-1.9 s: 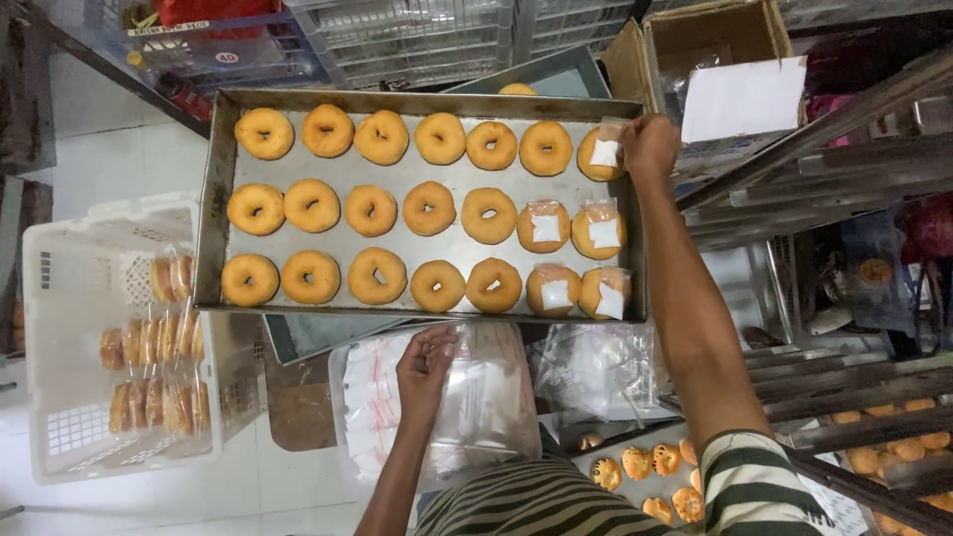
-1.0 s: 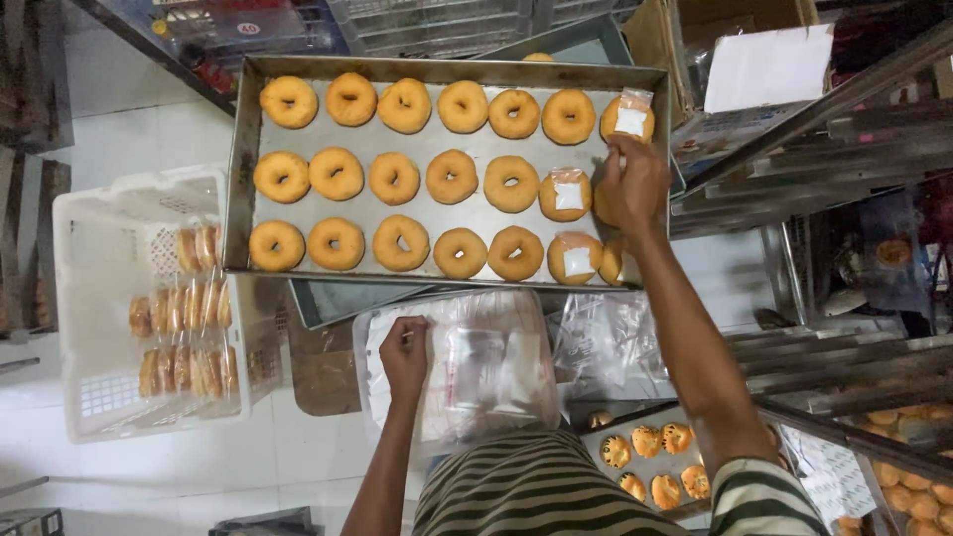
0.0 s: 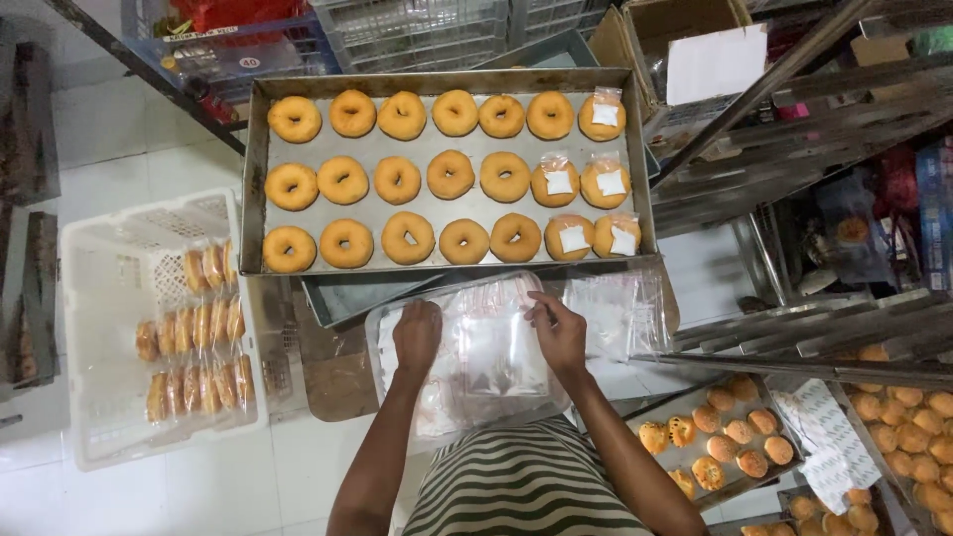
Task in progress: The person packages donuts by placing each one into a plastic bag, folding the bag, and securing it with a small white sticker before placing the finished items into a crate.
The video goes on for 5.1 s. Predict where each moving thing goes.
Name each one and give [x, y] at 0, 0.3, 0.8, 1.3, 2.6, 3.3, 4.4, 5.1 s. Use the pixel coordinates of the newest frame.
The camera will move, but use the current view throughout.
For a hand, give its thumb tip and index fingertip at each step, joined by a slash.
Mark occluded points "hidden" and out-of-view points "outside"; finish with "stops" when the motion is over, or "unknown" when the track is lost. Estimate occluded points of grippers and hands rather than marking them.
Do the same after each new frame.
small clear sachet of white powder: hidden [437, 309] [462, 313] [477, 314] [552, 192] [557, 105] stops
left hand: [436, 310]/[434, 313] [436, 312]/[436, 310] [455, 316]/[448, 315] [468, 306]/[465, 309] [486, 292]/[478, 276] [465, 305]/[458, 291] [433, 310]/[438, 316] [462, 338]/[457, 320]
right hand: [539, 310]/[528, 297] [521, 315]/[508, 303] [482, 302]/[479, 293] [490, 302]/[489, 298] [567, 184]/[561, 175] [572, 97]/[568, 93] [576, 110]/[571, 94] [540, 282]/[531, 267]

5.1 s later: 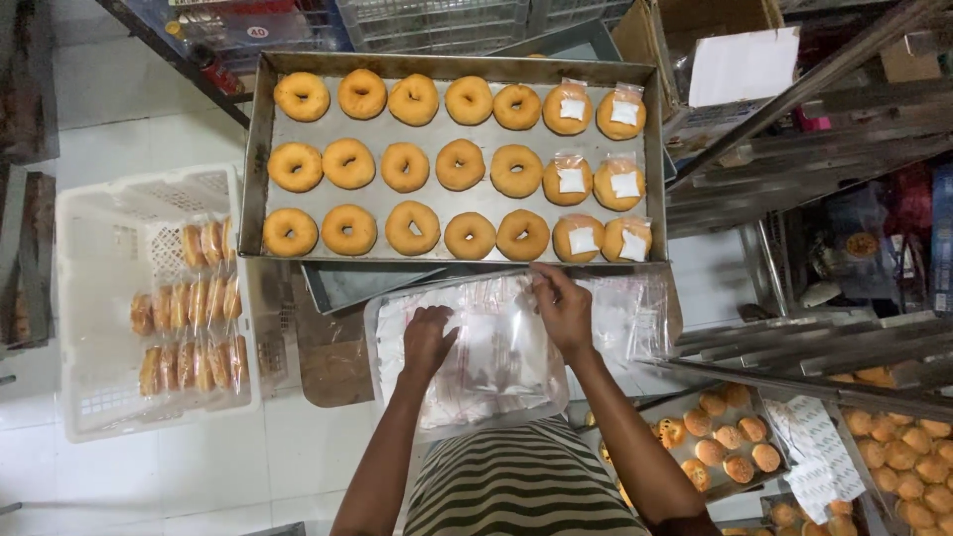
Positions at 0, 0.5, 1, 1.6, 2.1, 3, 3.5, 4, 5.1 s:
small clear sachet of white powder: hidden hidden [458, 317] [468, 314] [473, 320] [481, 323] [481, 322] [492, 311] [522, 238]
left hand: [456, 332]/[453, 314] [443, 331]/[440, 327] [443, 317]/[438, 312] [468, 314]/[459, 302] [470, 307]/[465, 310] [479, 313]/[474, 313] [475, 311]/[470, 319] [483, 313]/[479, 297] [427, 314]/[427, 302]
right hand: [538, 284]/[530, 268] [532, 301]/[521, 288] [482, 314]/[475, 301] [480, 303]/[478, 301] [478, 309]/[478, 308] [487, 310]/[488, 311] [493, 308]/[493, 308] [504, 296]/[499, 292] [542, 222]/[538, 212]

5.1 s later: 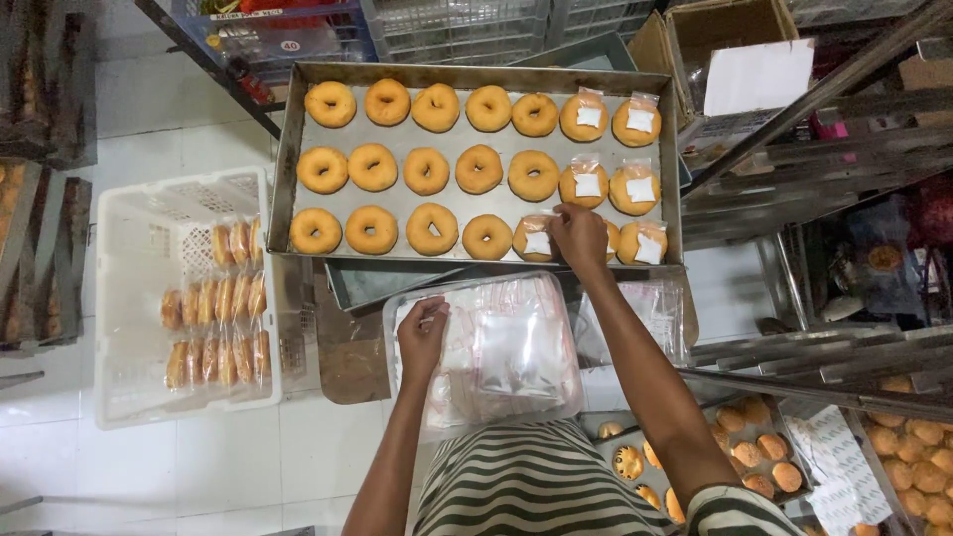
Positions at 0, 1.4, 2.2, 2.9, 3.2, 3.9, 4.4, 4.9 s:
small clear sachet of white powder: hidden hidden [473, 296] [484, 307] [486, 311] [488, 310] [492, 310] [516, 276]
left hand: [444, 310]/[443, 299] [428, 332]/[428, 333] [459, 298]/[461, 303] [484, 305]/[480, 307] [488, 309]/[483, 312] [487, 308]/[482, 311] [486, 307]/[479, 317] [484, 304]/[480, 288]
right hand: [558, 222]/[554, 213] [537, 279]/[525, 265] [489, 296]/[486, 290] [491, 300]/[492, 303] [490, 304]/[492, 304] [493, 303]/[493, 303] [505, 303]/[502, 303] [529, 263]/[523, 259]

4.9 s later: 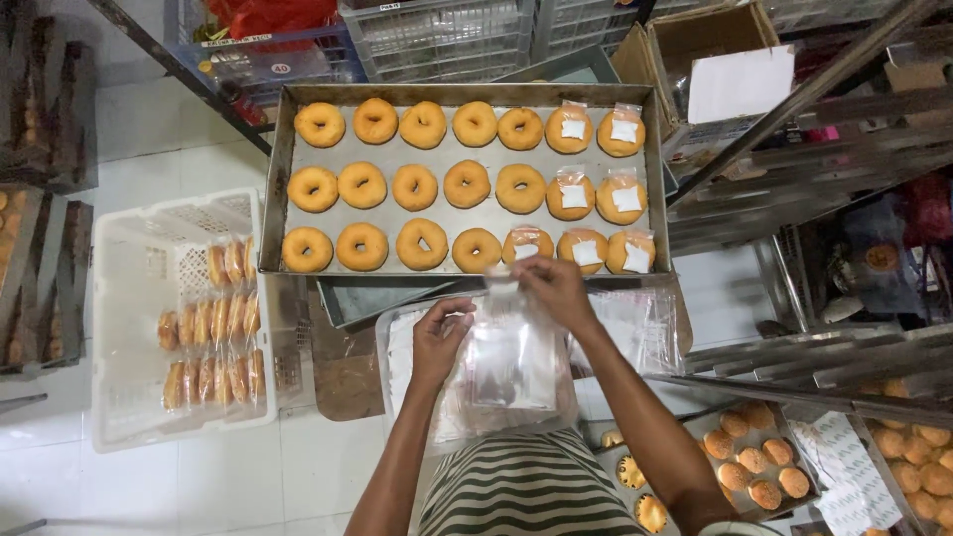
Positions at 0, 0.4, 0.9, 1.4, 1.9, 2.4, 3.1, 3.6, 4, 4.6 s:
small clear sachet of white powder: [503, 289] [525, 193] [518, 172] [520, 169] [514, 178] [517, 186] stops
left hand: [473, 317]/[469, 301] [470, 318]/[466, 301] [447, 306]/[454, 304] [315, 323]/[391, 345] [338, 320]/[394, 345] [432, 345]/[425, 318] [432, 352]/[432, 342] [414, 346]/[416, 341] [427, 340]/[433, 324] [436, 311]/[430, 293]
right hand: [516, 275]/[511, 272] [541, 179]/[532, 175] [531, 152]/[526, 148] [535, 152]/[530, 149] [530, 159]/[531, 156] [506, 239]/[495, 231] [494, 316]/[482, 308] [474, 355]/[465, 354] [454, 354]/[445, 332] [465, 314]/[467, 306]

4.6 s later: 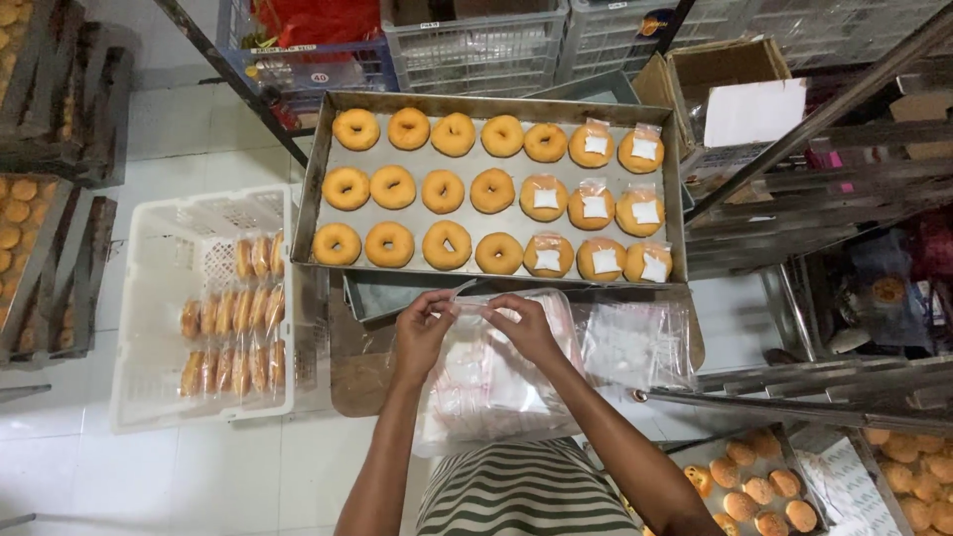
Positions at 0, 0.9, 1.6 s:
small clear sachet of white powder: [469, 317] [477, 337] [481, 336]
left hand: [457, 312]/[453, 294] [464, 325]/[465, 323] [476, 330]/[475, 325]

